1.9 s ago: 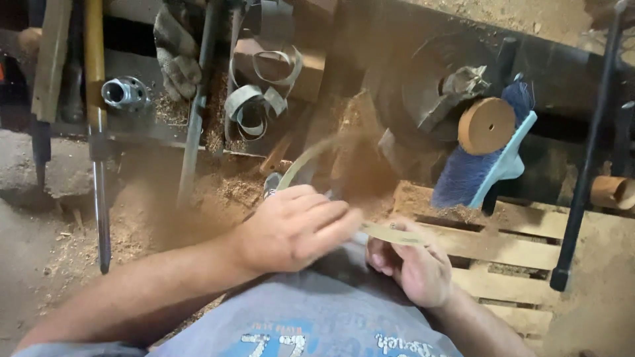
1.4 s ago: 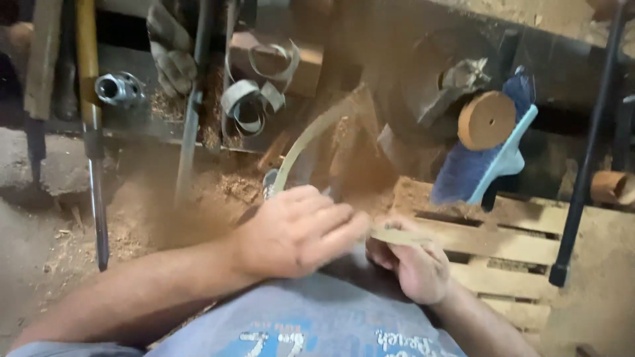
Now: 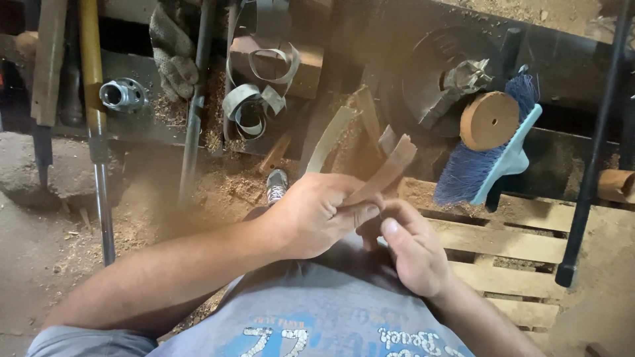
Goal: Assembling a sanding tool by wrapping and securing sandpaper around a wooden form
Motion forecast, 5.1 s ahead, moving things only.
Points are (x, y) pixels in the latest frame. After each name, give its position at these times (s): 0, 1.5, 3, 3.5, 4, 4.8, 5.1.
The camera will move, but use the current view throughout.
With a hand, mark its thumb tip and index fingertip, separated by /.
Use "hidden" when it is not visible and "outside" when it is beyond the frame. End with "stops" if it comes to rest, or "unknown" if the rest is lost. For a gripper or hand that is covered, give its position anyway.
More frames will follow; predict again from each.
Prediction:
long curved sandpaper strip: (315, 167) (291, 182) (304, 182) (248, 168) (313, 181) (377, 181) (320, 190)
small dark wooden ring: hidden hidden hidden (405, 231) (390, 231) (394, 219) (393, 220)
left hand: (380, 209)/(374, 229) (353, 218)/(363, 209) (367, 235)/(377, 219) (322, 202)/(323, 191) (380, 222)/(384, 217) (364, 203)/(371, 205) (368, 227)/(368, 217)
right hand: (387, 222)/(372, 226) (389, 227)/(371, 231) (389, 220)/(384, 247) (408, 235)/(391, 250) (400, 231)/(371, 244) (401, 231)/(385, 221) (399, 231)/(382, 222)

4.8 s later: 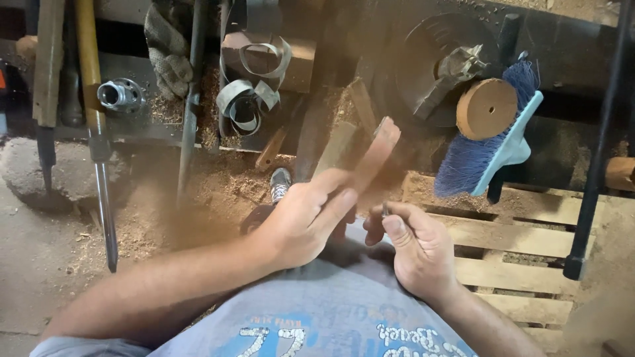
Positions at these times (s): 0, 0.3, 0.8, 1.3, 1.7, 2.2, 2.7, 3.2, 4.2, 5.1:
long curved sandpaper strip: (365, 171) (307, 181) (301, 177) (300, 172) (300, 170) (266, 173) (364, 188) (363, 186) (284, 183) (288, 187)
small dark wooden ring: (385, 209) (384, 210) (385, 211) (374, 219) (375, 216) (378, 211) (371, 210) (365, 208) (369, 216) hidden
left hand: (352, 192)/(360, 195) (355, 216)/(357, 207) (352, 214)/(360, 205) (353, 204)/(368, 205) (355, 201)/(365, 203) (311, 204)/(310, 208) (359, 209)/(336, 218) (359, 209)/(351, 218) (345, 217)/(339, 227) (336, 233)/(348, 223)
right hand: (391, 221)/(377, 212) (389, 221)/(374, 212) (385, 221)/(376, 216) (374, 225)/(368, 223) (374, 223)/(376, 225) (372, 222)/(378, 215) (350, 231)/(356, 219) (358, 229)/(359, 214) (373, 227)/(366, 224) (376, 229)/(373, 264)

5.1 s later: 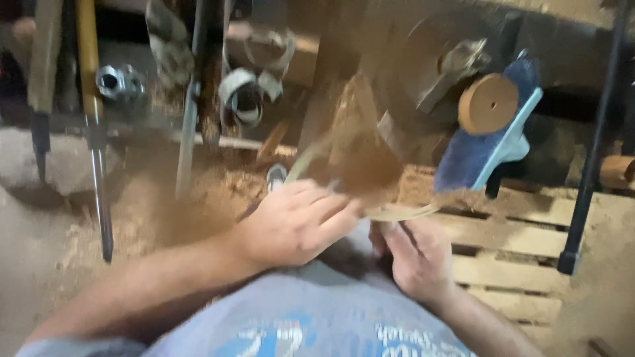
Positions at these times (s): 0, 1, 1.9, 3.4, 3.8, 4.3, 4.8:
long curved sandpaper strip: (297, 171) (288, 166) (288, 169) (294, 168) (295, 165) (279, 156) (287, 158)
left hand: (345, 218)/(357, 208) (332, 205)/(340, 200) (353, 205)/(363, 195) (378, 201)/(373, 193) (380, 196)/(378, 190) (332, 186)/(330, 188) (338, 187)/(342, 167)
right hand: (385, 214)/(380, 250) (390, 215)/(371, 220) (377, 210)/(370, 222) (382, 205)/(372, 225) (386, 201)/(380, 228) (394, 195)/(377, 207) (393, 195)/(372, 204)

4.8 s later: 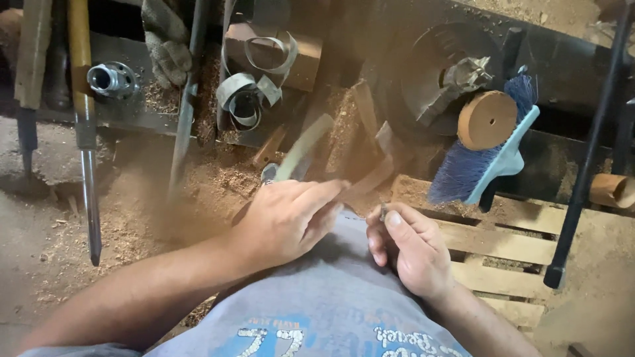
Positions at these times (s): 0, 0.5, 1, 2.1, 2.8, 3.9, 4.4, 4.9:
long curved sandpaper strip: (286, 170) (376, 202) (298, 166) (313, 95) stops
small dark wooden ring: (383, 210) (376, 219) hidden (376, 211) (355, 208) (346, 215) (344, 221) (352, 205)
left hand: (338, 207)/(343, 187) (360, 215)/(354, 220) (357, 202)/(356, 209) (367, 212)/(381, 197) (348, 207)/(350, 209) (330, 215)/(342, 210) (331, 216)/(340, 215) (343, 207)/(346, 203)
right hand: (392, 214)/(370, 222) (386, 218)/(365, 236) (376, 215)/(377, 249) (385, 208)/(374, 232) (362, 215)/(361, 232) (349, 229)/(352, 216) (355, 232)/(353, 224) (356, 212)/(342, 223)

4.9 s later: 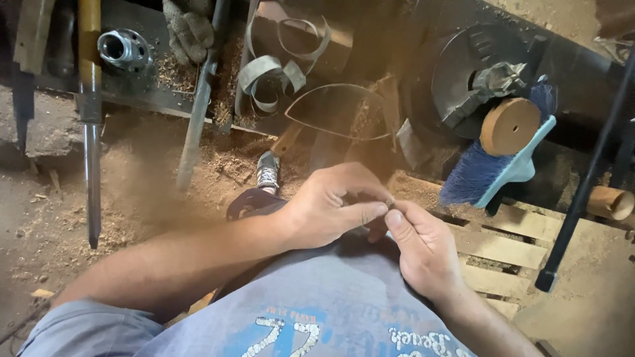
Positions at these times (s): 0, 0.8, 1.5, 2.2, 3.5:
small dark wooden ring: (390, 206) (369, 210) (344, 214) stops
left hand: (385, 208)/(388, 204) (363, 211)/(370, 204) (335, 212)/(341, 222) (340, 207)/(345, 227) (336, 209)/(333, 222)
right hand: (391, 213)/(373, 223) (377, 215)/(380, 196) (354, 216)/(345, 206) (351, 211)/(342, 204) (352, 209)/(342, 206)

